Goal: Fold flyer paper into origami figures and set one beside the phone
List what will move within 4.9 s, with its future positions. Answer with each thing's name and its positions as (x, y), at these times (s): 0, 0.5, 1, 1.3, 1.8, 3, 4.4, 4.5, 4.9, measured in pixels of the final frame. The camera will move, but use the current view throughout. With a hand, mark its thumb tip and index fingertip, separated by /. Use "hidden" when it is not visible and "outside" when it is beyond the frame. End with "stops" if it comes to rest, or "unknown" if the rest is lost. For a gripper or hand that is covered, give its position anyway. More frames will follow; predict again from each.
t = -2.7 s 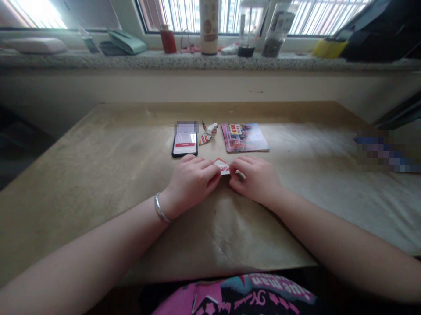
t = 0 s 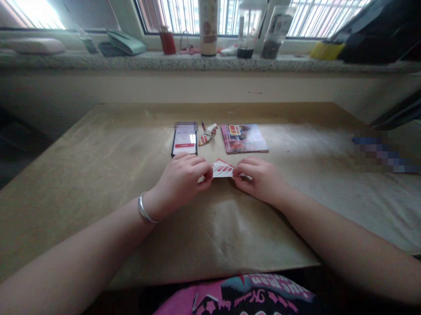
red-bordered printed flyer sheet: (222, 169) (226, 168) (230, 168) (224, 175) (220, 185) (222, 179) stops
left hand: (209, 176)/(207, 179) (207, 171)/(203, 175) (205, 171)/(200, 175) (204, 173)/(208, 173) (213, 188)/(222, 172) (215, 192)/(212, 188) (214, 177)/(214, 177) (215, 178)/(216, 179) (215, 183)/(216, 187)
right hand: (235, 176)/(236, 180) (246, 173)/(246, 176) (252, 172)/(252, 175) (243, 179)/(242, 182) (234, 181)/(233, 183) (231, 196)/(227, 183) (229, 190)/(232, 191) stops

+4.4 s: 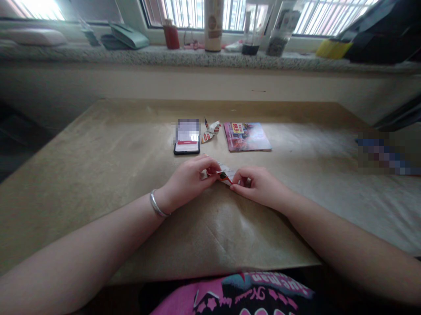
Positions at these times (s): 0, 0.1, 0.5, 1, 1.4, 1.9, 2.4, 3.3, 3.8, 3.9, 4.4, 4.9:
red-bordered printed flyer sheet: (226, 174) (227, 174) (227, 174) (224, 167) (229, 170) (233, 174) (234, 175) (233, 180) (233, 180) (233, 180) (236, 182) (235, 178)
left hand: (218, 174)/(218, 175) (219, 175)/(220, 177) (219, 180)/(220, 184) (223, 175)/(219, 172) (228, 177)/(225, 169) (228, 175)/(225, 170) (227, 176)/(228, 169) (229, 173)/(220, 169) (230, 173)/(220, 175) (229, 174)/(220, 174) (230, 177)/(224, 171) (227, 179)/(230, 172)
right hand: (232, 188)/(235, 189) (233, 188)/(234, 189) (232, 187)/(236, 190) (231, 184)/(234, 187) (226, 182)/(225, 174) (225, 179)/(223, 173) (224, 179)/(223, 174) (225, 178)/(221, 174) (225, 179)/(223, 177) (225, 178)/(223, 176) (225, 175)/(224, 177) (226, 174)/(235, 179)

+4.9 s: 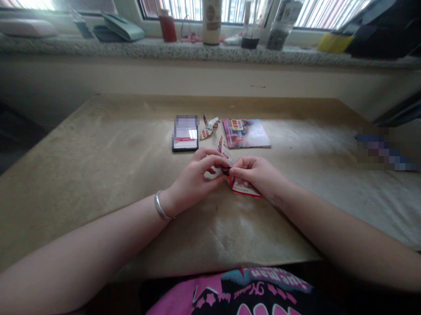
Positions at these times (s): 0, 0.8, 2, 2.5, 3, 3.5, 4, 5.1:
red-bordered printed flyer sheet: (234, 175) (233, 177) (232, 178) (229, 181) (229, 180) (227, 172) (232, 178) (228, 168)
left hand: (226, 176)/(229, 169) (216, 183)/(218, 188) (228, 200)/(235, 175) (223, 207)/(224, 168) (215, 195)/(225, 174) (207, 179)/(220, 176) (214, 193)/(223, 188) (216, 171)/(213, 172)
right hand: (225, 171)/(234, 176) (241, 156)/(252, 164) (245, 172)/(236, 165) (244, 197)/(229, 171) (243, 199)/(228, 181) (243, 189)/(227, 181) (251, 189)/(242, 192) (240, 167)/(236, 161)

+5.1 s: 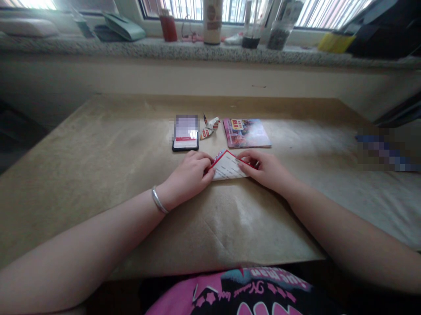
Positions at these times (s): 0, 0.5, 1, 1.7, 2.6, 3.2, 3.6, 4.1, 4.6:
red-bordered printed flyer sheet: (228, 168) (233, 167) (234, 175) stops
left hand: (216, 170)/(213, 171) (222, 175)/(219, 178) (220, 182)/(226, 170) (218, 185)/(227, 178) (225, 187)/(232, 174) (227, 189)/(229, 171) (226, 187)/(230, 169) (226, 190)/(228, 169) (225, 191)/(227, 169)
right hand: (239, 167)/(236, 161) (248, 165)/(239, 155) (248, 164)/(245, 166) (244, 162)/(245, 166) (241, 160)/(236, 162) (240, 159)/(235, 161) (239, 168)/(235, 164) stops

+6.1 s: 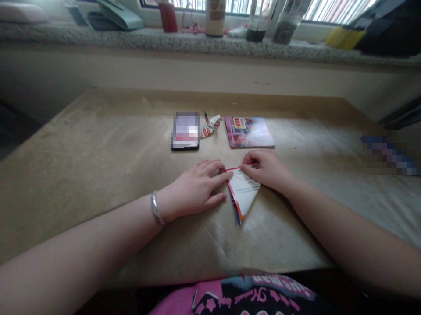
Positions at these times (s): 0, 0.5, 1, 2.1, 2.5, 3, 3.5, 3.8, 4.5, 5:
left hand: (226, 195)/(234, 175) (226, 194)/(234, 175) (226, 194)/(234, 174) (230, 192)/(234, 176) (230, 192)/(234, 176) (228, 193)/(234, 175) (227, 193)/(234, 176) (227, 192)/(234, 175) (226, 192)/(234, 175) (229, 185)/(231, 164)
right hand: (242, 166)/(244, 168) (242, 165)/(243, 168) (242, 165)/(243, 168) (254, 186)/(251, 190) (252, 187)/(258, 180) (255, 184)/(262, 171) (260, 175)/(269, 168) (265, 166)/(276, 167) (274, 158)/(276, 161) (259, 186)/(250, 179)

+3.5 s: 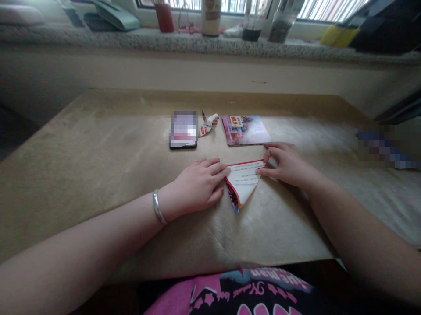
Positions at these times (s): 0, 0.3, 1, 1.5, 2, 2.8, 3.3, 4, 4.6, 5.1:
red-bordered printed flyer sheet: (243, 180) (243, 179) (244, 179) (240, 181) (244, 182) (250, 178) (247, 161) (253, 151) (237, 157) (233, 161)
left hand: (224, 189)/(231, 172) (224, 188)/(231, 172) (223, 189)/(231, 172) (226, 181)/(228, 161) (232, 224)/(244, 196) (228, 200)/(246, 196) (217, 176)/(231, 180) (204, 159)/(206, 169) (215, 165)/(213, 158) (217, 168)/(226, 166)
right hand: (257, 171)/(265, 164) (262, 163)/(272, 164) (270, 155)/(273, 158) (255, 182)/(247, 175) (256, 170)/(251, 166) (255, 166)/(252, 162) (260, 158)/(258, 147) (268, 150)/(284, 118) (248, 166)/(248, 142) (251, 168)/(243, 167)

